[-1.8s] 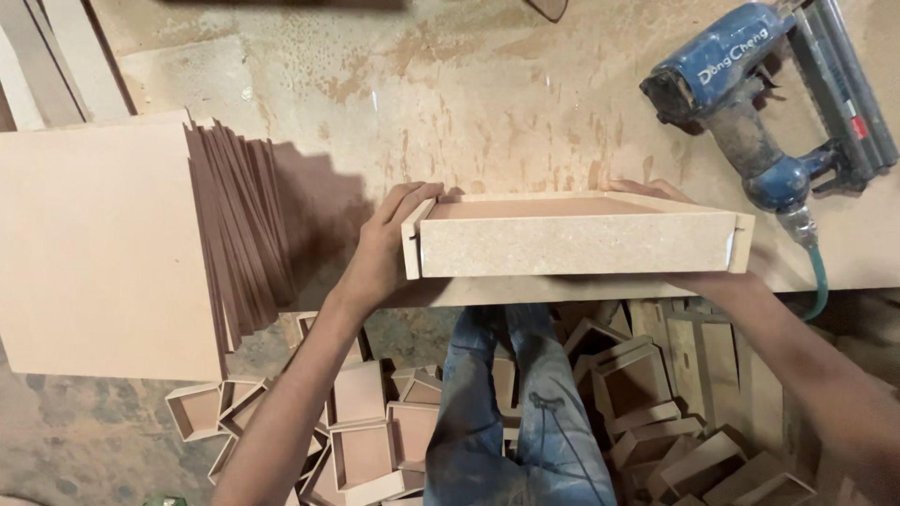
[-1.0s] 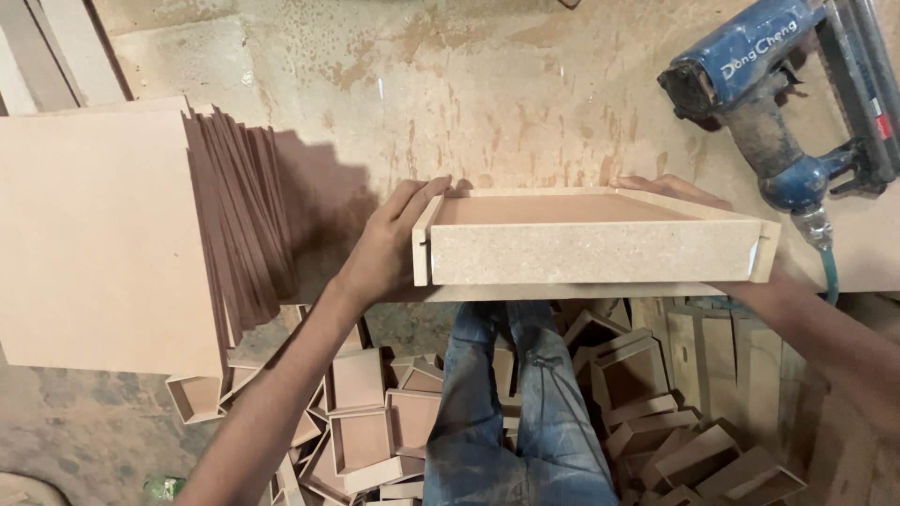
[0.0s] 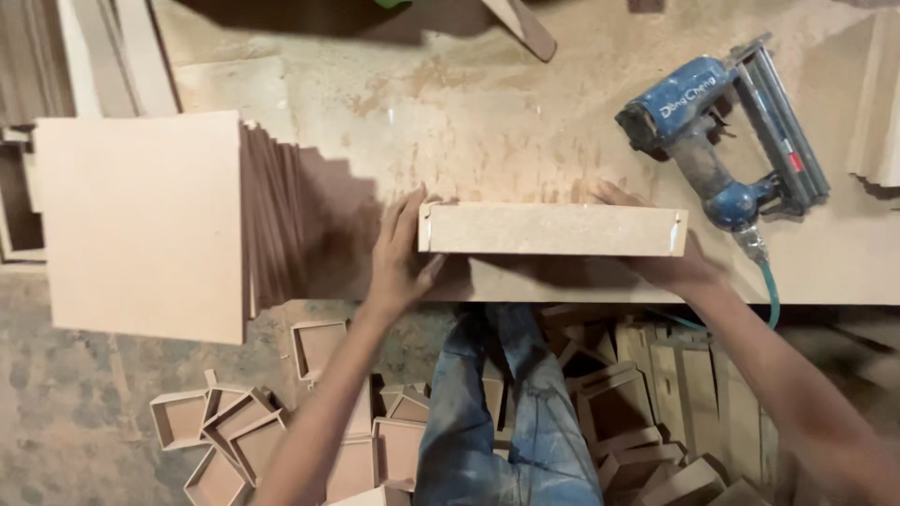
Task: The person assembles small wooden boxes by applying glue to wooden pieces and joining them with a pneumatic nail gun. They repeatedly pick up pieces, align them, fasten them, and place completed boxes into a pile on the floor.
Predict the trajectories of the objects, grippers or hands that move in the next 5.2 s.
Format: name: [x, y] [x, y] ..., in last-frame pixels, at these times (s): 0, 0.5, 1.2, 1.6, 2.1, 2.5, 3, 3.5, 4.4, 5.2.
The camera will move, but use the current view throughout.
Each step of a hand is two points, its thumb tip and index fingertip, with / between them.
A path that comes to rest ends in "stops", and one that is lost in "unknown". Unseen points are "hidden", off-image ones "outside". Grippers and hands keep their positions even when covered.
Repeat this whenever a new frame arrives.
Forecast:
shallow square wooden box: [551, 229] [505, 203] [477, 137] [461, 126] stops
blue pneumatic nail gun: [724, 141] [724, 141] [724, 141] [724, 141] [724, 141] [724, 141] [696, 125] [724, 147] [642, 232] [665, 235]
left hand: [443, 256]/[421, 192] [448, 226]/[448, 218] [450, 247]/[444, 219] [498, 239]/[491, 223] [481, 239]/[482, 229] [483, 246]/[482, 236] [452, 258]/[478, 231] [455, 230]/[479, 203] [488, 237]/[490, 207] [484, 239]/[491, 213]
right hand: [604, 234]/[596, 198] [612, 298]/[643, 222] [509, 225]/[537, 166] [539, 215]/[537, 193] [540, 216]/[528, 205] [545, 221]/[529, 212] [645, 163]/[711, 77] [710, 175]/[717, 160] [673, 306]/[687, 276] [695, 314]/[692, 264]

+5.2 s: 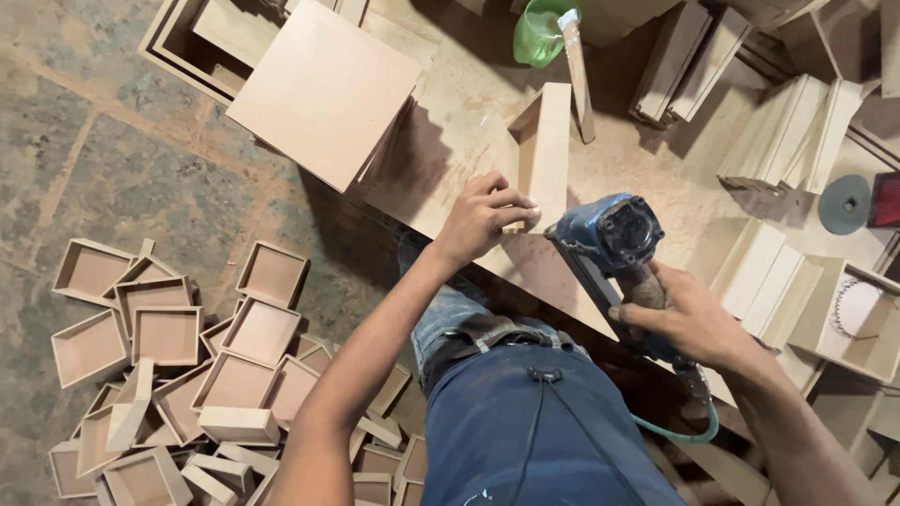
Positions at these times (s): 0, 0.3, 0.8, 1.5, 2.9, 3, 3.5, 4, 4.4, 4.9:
shallow square wooden box: [541, 159] [541, 158] [541, 156] [552, 139] [526, 173] [525, 172] [527, 169] [530, 171] [530, 170] [539, 175]
blue pneumatic nail gun: [619, 270] [621, 270] [635, 246] [637, 255] [644, 258] stops
left hand: [518, 229]/[533, 215] [516, 226]/[534, 214] [541, 215]/[535, 192] [536, 163]/[542, 120] [538, 242]/[534, 232] [539, 244]/[536, 234] [539, 243]/[539, 238] [536, 250]/[544, 238] [537, 249]/[544, 238] [529, 245]/[545, 238]
right hand: [618, 312]/[625, 291] [619, 313]/[634, 301] [622, 275]/[649, 246] [629, 186]/[631, 158] [553, 240]/[556, 220] [556, 239]/[557, 220] [559, 239]/[560, 223] [561, 243]/[560, 230] [555, 243]/[559, 227] [604, 253]/[644, 224]

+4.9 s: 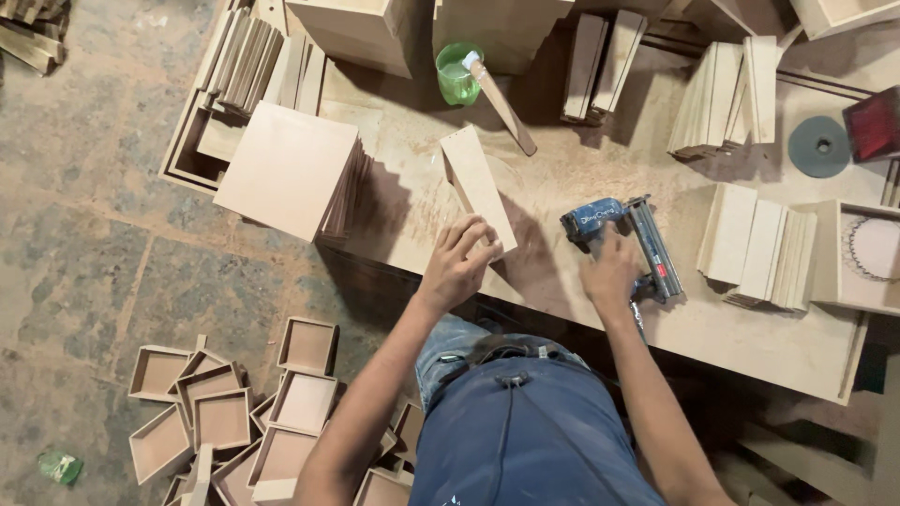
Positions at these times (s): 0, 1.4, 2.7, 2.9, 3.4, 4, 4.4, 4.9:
shallow square wooden box: [477, 191] [483, 197] [475, 179] [451, 201] [453, 234] [472, 199] [461, 208] [458, 211]
blue pneumatic nail gun: [620, 247] [583, 296] [616, 253] stops
left hand: [487, 257]/[497, 246] [495, 258]/[509, 248] [521, 223]/[494, 209] [480, 226]/[435, 192] [419, 258]/[400, 234] [462, 228]/[451, 234] [486, 276]/[476, 258] [491, 275]/[489, 263]
right hand: [582, 254]/[610, 217] [593, 329]/[604, 327] [591, 262]/[623, 228] [585, 260]/[610, 223] [517, 240]/[512, 245] [495, 254]/[516, 223] [506, 267]/[511, 240] [511, 267]/[510, 255]

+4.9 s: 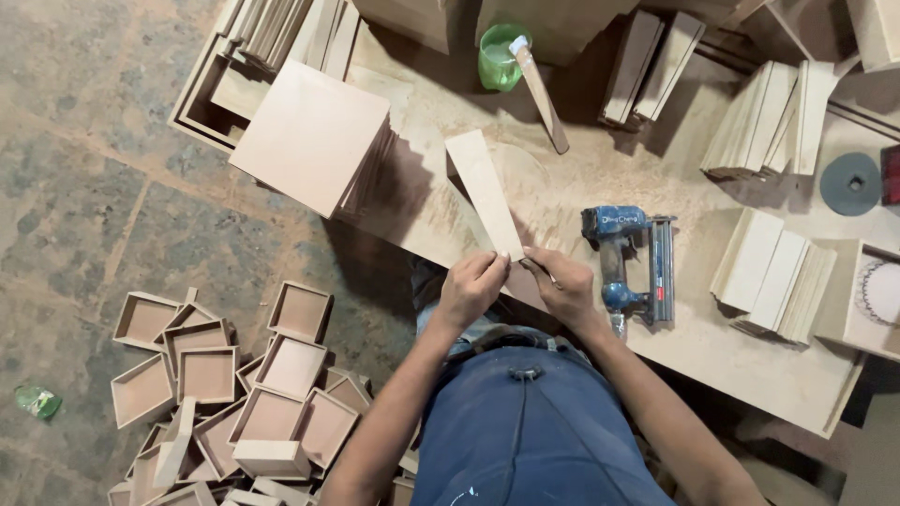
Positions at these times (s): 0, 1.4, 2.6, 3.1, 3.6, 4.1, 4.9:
shallow square wooden box: [482, 200] [483, 193] [485, 191] [484, 191] [484, 191] [480, 178] [514, 168]
blue pneumatic nail gun: [629, 260] [647, 254] [589, 293] [592, 296] [612, 295] [631, 260] [646, 252]
left hand: [506, 269]/[507, 257] [490, 253]/[507, 244] [496, 251]/[509, 242] [497, 254]/[510, 242] [495, 253]/[509, 242] [527, 209]/[477, 174] [476, 197]/[501, 147]
right hand: [527, 263]/[528, 251] [626, 260]/[635, 261] [605, 344]/[597, 315] [600, 345]/[600, 316] [618, 344]/[628, 326] [609, 268]/[640, 235] [574, 150]/[563, 132]

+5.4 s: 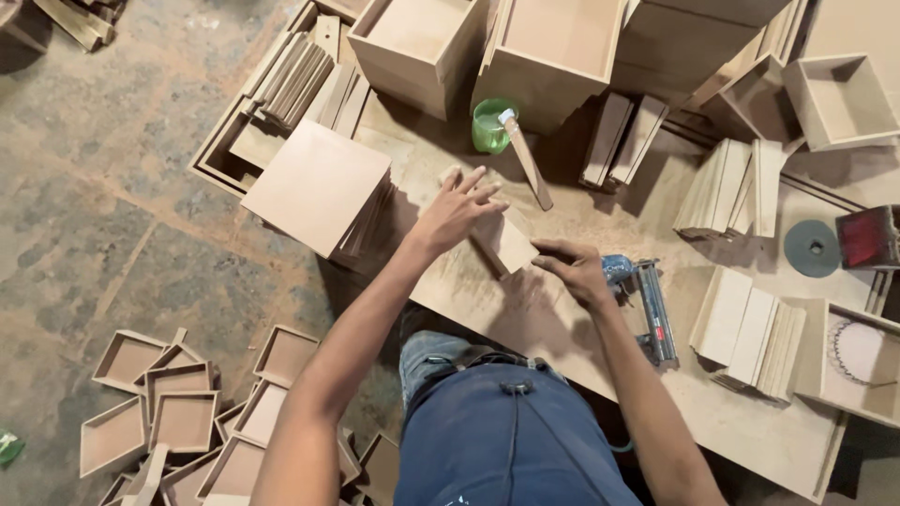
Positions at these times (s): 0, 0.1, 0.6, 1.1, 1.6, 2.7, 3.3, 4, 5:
shallow square wooden box: [491, 228] [491, 224] [509, 214] [522, 223] [528, 223] [531, 227] stops
blue pneumatic nail gun: [633, 306] [633, 306] [633, 306] [633, 306] [633, 306] [641, 341] [601, 347] [602, 345] [627, 355]
left hand: [474, 211]/[505, 200] [473, 209]/[505, 196] [506, 280]/[507, 263] [508, 287]/[513, 275] [516, 287]/[522, 277] [529, 296]/[529, 289] stops
right hand: [537, 263]/[535, 244] [528, 272]/[528, 254] [536, 274]/[539, 259] [540, 290]/[543, 278] [557, 294]/[549, 278] [630, 350]/[633, 351] [597, 369]/[602, 381] [599, 368]/[606, 371] [617, 377]/[624, 386]

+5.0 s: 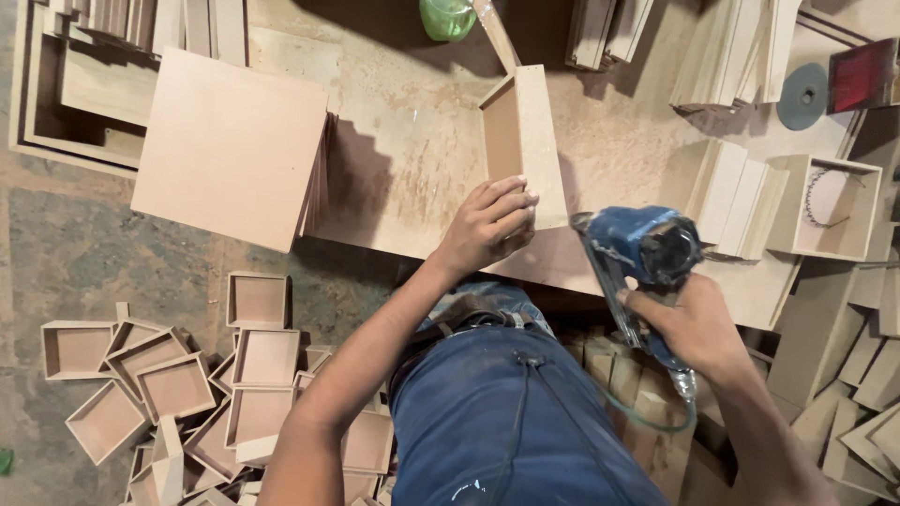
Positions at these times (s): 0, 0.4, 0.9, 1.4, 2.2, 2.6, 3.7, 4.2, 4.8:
shallow square wooden box: [522, 146] [519, 140] [466, 142] [427, 179] [474, 193] [464, 165] [376, 284] [348, 357] [346, 395]
blue pneumatic nail gun: [640, 275] [624, 217] [602, 209] [611, 210] [611, 210] [611, 210] [611, 210] [611, 210] hidden
left hand: [529, 229]/[528, 214] [552, 211]/[525, 194] [468, 168]/[415, 132] [366, 202]/[364, 166] [492, 216]/[464, 183] [363, 149]/[335, 105] [322, 292]/[313, 249] [305, 396]/[258, 366] [347, 442]/[319, 441]
right hand: [632, 301]/[636, 303] [605, 223]/[630, 201] [560, 216]/[600, 180] [542, 167]/[536, 146] [506, 207]/[483, 123] [533, 148]/[521, 100] [395, 285]/[401, 192] [354, 319]/[320, 264] [287, 366]/[278, 352]

